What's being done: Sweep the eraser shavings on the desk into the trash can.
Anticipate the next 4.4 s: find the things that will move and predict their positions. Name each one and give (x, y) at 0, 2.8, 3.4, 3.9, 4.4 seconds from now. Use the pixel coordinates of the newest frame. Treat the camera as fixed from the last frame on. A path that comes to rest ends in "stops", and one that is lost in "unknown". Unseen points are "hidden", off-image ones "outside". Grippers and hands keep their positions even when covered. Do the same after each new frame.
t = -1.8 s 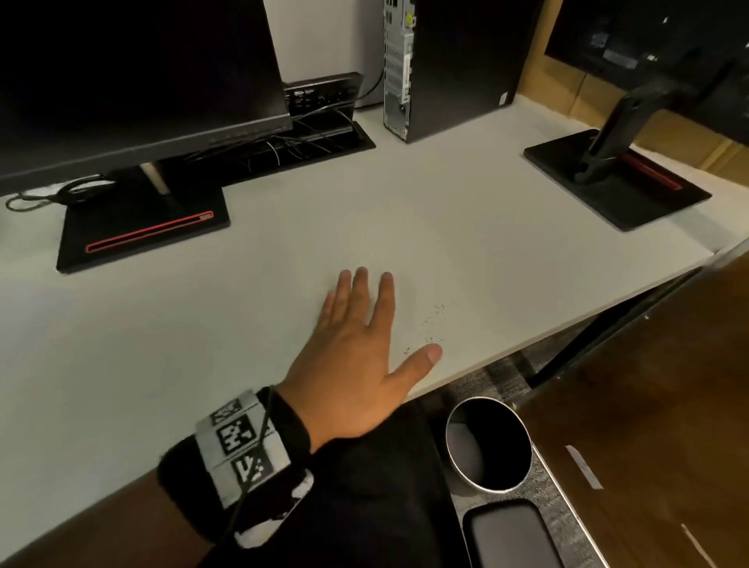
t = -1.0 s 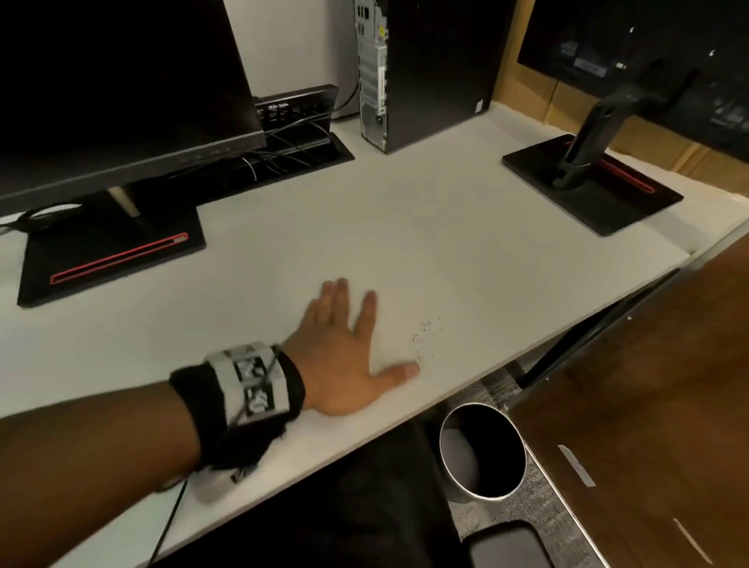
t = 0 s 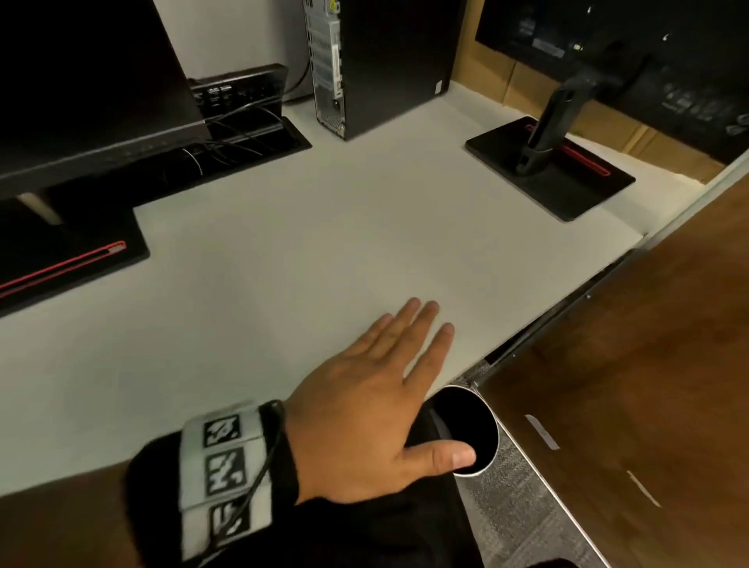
round metal trash can: (466, 427) (490, 389) (503, 414) (495, 411) (508, 409)

